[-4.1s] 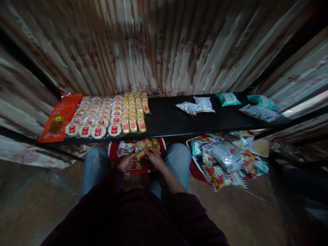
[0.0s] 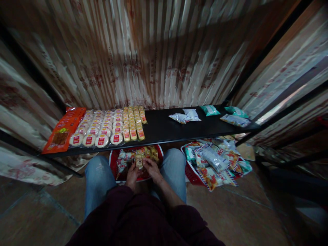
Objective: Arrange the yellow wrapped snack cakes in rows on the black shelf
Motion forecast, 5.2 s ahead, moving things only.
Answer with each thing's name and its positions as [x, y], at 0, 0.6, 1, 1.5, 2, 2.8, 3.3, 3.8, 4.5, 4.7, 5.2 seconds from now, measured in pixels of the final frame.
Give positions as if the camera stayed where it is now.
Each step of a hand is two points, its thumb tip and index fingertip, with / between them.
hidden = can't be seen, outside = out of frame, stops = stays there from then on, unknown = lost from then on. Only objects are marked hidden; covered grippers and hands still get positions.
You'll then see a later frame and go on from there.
yellow wrapped snack cake: [139, 162] [139, 162] [138, 161] [140, 163] [139, 162] [140, 164] [139, 161] [141, 158] [151, 152] [154, 150] [155, 134]
left hand: [140, 165]/[138, 161] [139, 163]/[136, 160] [139, 162]/[138, 161] [139, 162]/[140, 163] [140, 163]/[141, 163] [141, 165]/[140, 164] [143, 167]/[139, 160] [143, 169]/[140, 158] [147, 164]/[150, 157] [149, 161]/[150, 153] [153, 146]/[153, 137]
right hand: [143, 163]/[142, 160] [142, 163]/[141, 160] [142, 162]/[141, 160] [142, 162]/[140, 161] [141, 164]/[140, 162] [142, 163]/[140, 162] [141, 163]/[140, 161] [141, 163]/[141, 160] [152, 156]/[153, 153] [155, 154]/[156, 151] [156, 136]/[156, 134]

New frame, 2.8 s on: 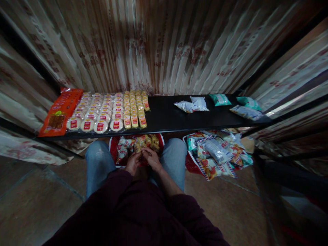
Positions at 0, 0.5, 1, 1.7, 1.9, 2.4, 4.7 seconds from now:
yellow wrapped snack cake: [141, 152] [139, 149] [142, 146] [153, 141] [156, 138] [158, 123] [148, 106]
left hand: [141, 153]/[140, 152] [144, 155]/[139, 147] [143, 156]/[141, 146] [148, 153]/[151, 146] [150, 150]/[152, 142] [155, 135]/[156, 126] [156, 115]/[152, 110]
right hand: [142, 151]/[140, 150] [142, 151]/[141, 149] [142, 151]/[141, 148] [154, 145]/[155, 141] [157, 143]/[158, 139] [160, 125]/[159, 123] [154, 104]/[151, 103]

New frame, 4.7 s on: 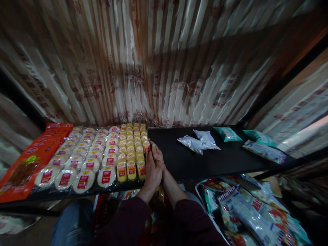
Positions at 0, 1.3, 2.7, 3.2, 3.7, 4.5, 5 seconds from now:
left hand: [157, 161]/[151, 151] [162, 160]/[160, 154] [169, 198]/[167, 189] [136, 213]/[138, 206] [141, 194]/[141, 189] [134, 205]/[132, 199] [136, 207]/[136, 200]
right hand: [153, 146]/[149, 142] [156, 144]/[148, 143] [162, 173]/[155, 175] [143, 203]/[139, 201] [140, 198]/[136, 197] unknown

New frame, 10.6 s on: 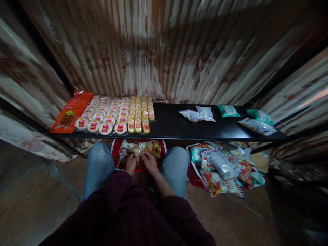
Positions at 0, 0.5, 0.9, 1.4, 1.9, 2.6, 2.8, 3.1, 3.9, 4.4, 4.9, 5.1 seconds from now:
yellow wrapped snack cake: [137, 153] [143, 153] [143, 153] [146, 152] [149, 151] [152, 147] [152, 145] [156, 140] [158, 123] [157, 120] [154, 118] [155, 118]
left hand: [138, 155]/[138, 154] [139, 157]/[141, 153] [139, 158]/[141, 153] [140, 157]/[143, 152] [143, 161]/[149, 153] [145, 160]/[151, 150] [146, 158]/[152, 149] [149, 153]/[155, 144] [153, 136]/[158, 129] [154, 134]/[158, 126] [153, 132]/[156, 123] [153, 131]/[156, 123]

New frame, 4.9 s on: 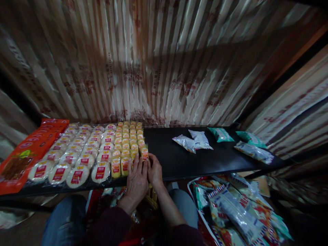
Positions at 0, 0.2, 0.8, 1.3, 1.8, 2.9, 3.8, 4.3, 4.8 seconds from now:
left hand: [144, 174]/[147, 161] [144, 173]/[146, 160] [145, 173]/[147, 160] [143, 174]/[147, 161] [143, 175]/[147, 165] [140, 178]/[145, 169] [137, 217]/[144, 210] [124, 217]/[127, 214] unknown
right hand: [148, 159]/[146, 155] [148, 159]/[146, 155] [149, 157]/[148, 153] [148, 154]/[145, 151] [148, 156]/[147, 151] [148, 159]/[145, 154] [149, 191]/[144, 187] [140, 209]/[133, 208] [136, 215]/[132, 204]

